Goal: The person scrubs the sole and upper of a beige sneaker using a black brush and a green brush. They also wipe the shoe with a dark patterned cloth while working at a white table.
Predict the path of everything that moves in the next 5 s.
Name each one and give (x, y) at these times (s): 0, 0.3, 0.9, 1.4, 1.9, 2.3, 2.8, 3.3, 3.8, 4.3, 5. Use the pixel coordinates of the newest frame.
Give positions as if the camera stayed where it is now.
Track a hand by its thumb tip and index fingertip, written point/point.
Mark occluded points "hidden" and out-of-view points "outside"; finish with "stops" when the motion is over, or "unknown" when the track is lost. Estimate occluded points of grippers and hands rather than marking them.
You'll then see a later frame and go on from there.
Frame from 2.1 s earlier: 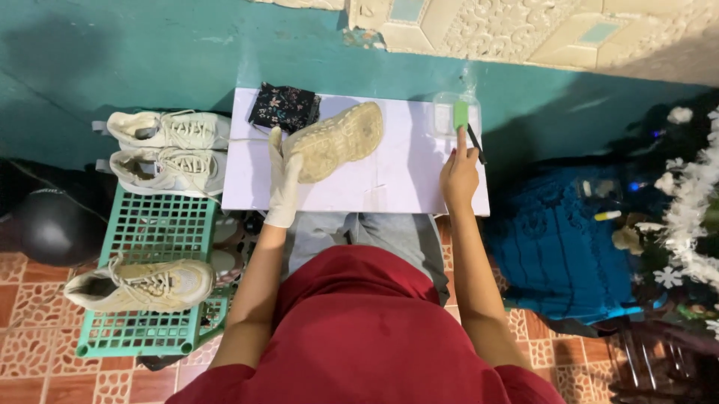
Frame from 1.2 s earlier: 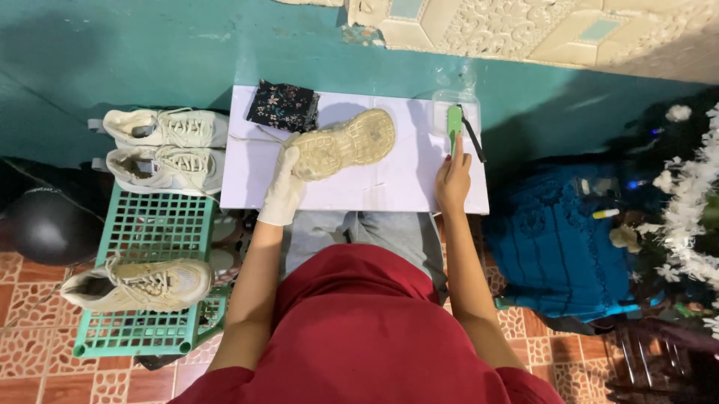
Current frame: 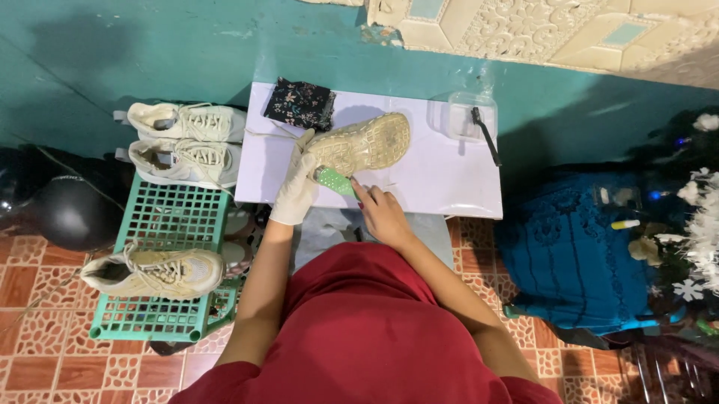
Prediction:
green brush: (340, 184) (341, 189) (347, 190) (344, 182) (341, 178) (328, 186) (343, 163) (345, 170) (356, 181) (372, 171) (363, 174)
left hand: (314, 155)/(311, 130) (312, 155)/(310, 131) (311, 156)/(311, 132) (311, 157)/(315, 135) (305, 149)/(314, 130) (309, 152)/(321, 129) (298, 152)/(318, 133) (331, 170)/(320, 132) (324, 164)/(317, 132) stops
right hand: (368, 204)/(359, 179) (367, 206)/(356, 181) (369, 204)/(359, 181) (363, 201)/(353, 179) (359, 199)/(348, 180) (356, 198)/(339, 184) (361, 184)/(350, 168) (365, 189)/(357, 168) (374, 196)/(369, 177) (381, 193)/(380, 179) (378, 190)/(379, 178)

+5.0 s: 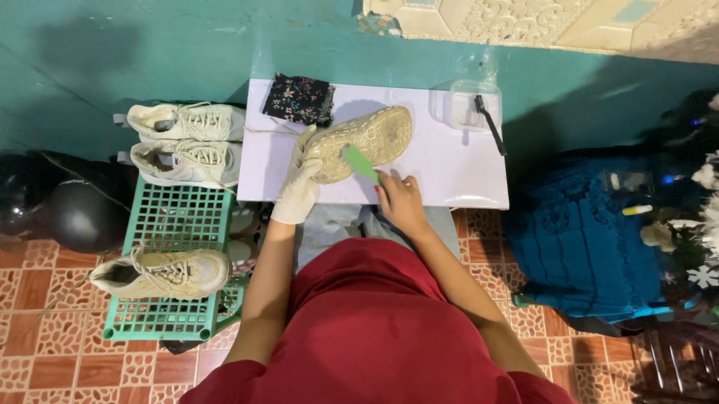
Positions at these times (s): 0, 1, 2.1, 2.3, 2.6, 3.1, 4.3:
green brush: (364, 166) (396, 145) (403, 163) (412, 158) (417, 157) (418, 152) (420, 127)
right hand: (380, 182)/(380, 170) (403, 171)/(406, 159) (419, 184)/(418, 170) (425, 182)/(423, 168) (431, 179)/(429, 167) (432, 171)/(429, 169) (435, 145)/(426, 158)

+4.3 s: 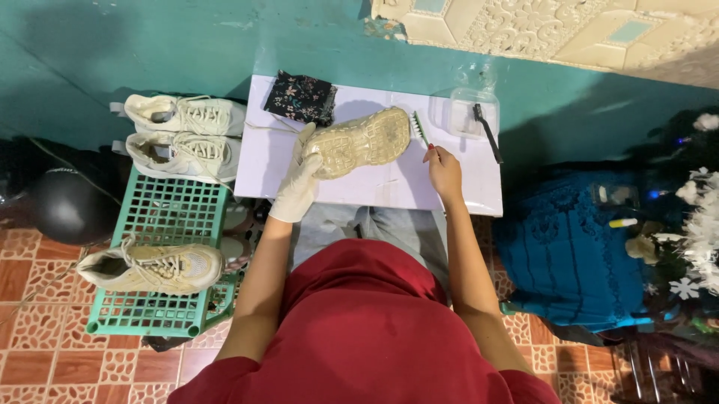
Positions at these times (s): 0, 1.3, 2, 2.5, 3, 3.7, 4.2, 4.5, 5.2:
green brush: (420, 132) (394, 145) (403, 136) (382, 155) (401, 141) (409, 142) (405, 144) (403, 142) (412, 140)
right hand: (434, 151)/(424, 163) (398, 164)/(404, 163) (406, 166)/(412, 156) (396, 172)/(399, 161) (409, 163)/(412, 155) (412, 163)/(416, 169) stops

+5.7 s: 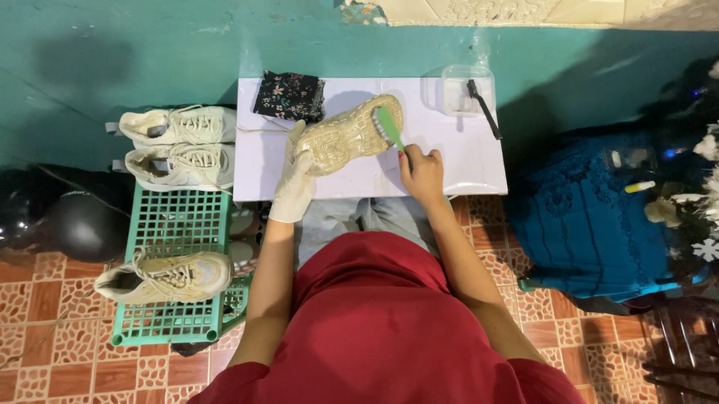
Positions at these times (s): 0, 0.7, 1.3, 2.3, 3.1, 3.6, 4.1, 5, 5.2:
green brush: (390, 130) (374, 147) (385, 136) (385, 140) (381, 137) (375, 143) (377, 140) (385, 146) (388, 139)
right hand: (404, 151)/(407, 151) (390, 160)/(394, 156) (395, 158)/(401, 156) (397, 160)/(398, 154) (400, 159)/(400, 146) (393, 162)/(392, 149) (393, 163)/(389, 155) (404, 154)/(401, 159) (405, 154)/(401, 156)

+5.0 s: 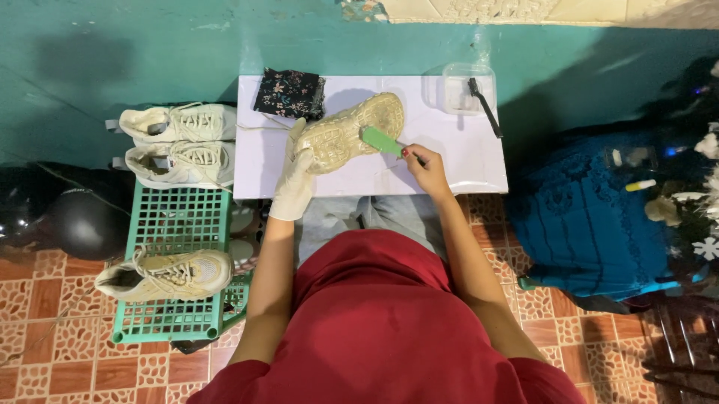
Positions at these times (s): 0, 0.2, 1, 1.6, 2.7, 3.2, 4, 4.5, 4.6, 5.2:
green brush: (386, 144) (389, 137) (383, 140) (388, 126) (376, 136) (380, 134) (386, 127) (379, 130) (382, 128) (385, 125)
right hand: (406, 151)/(402, 156) (407, 151)/(402, 153) (400, 154)/(407, 154) (407, 148)/(406, 134) (398, 149)/(396, 132) (395, 151)/(397, 134) stops

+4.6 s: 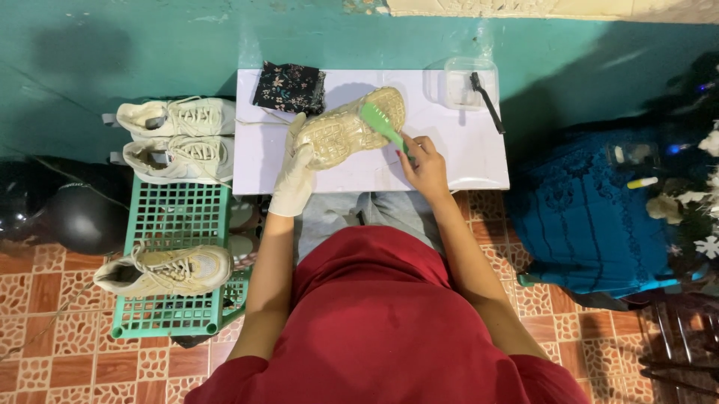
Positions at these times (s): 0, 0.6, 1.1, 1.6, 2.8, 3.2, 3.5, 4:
green brush: (383, 126) (386, 123) (376, 137) (390, 123) (388, 124) (386, 126) (384, 127) (373, 139)

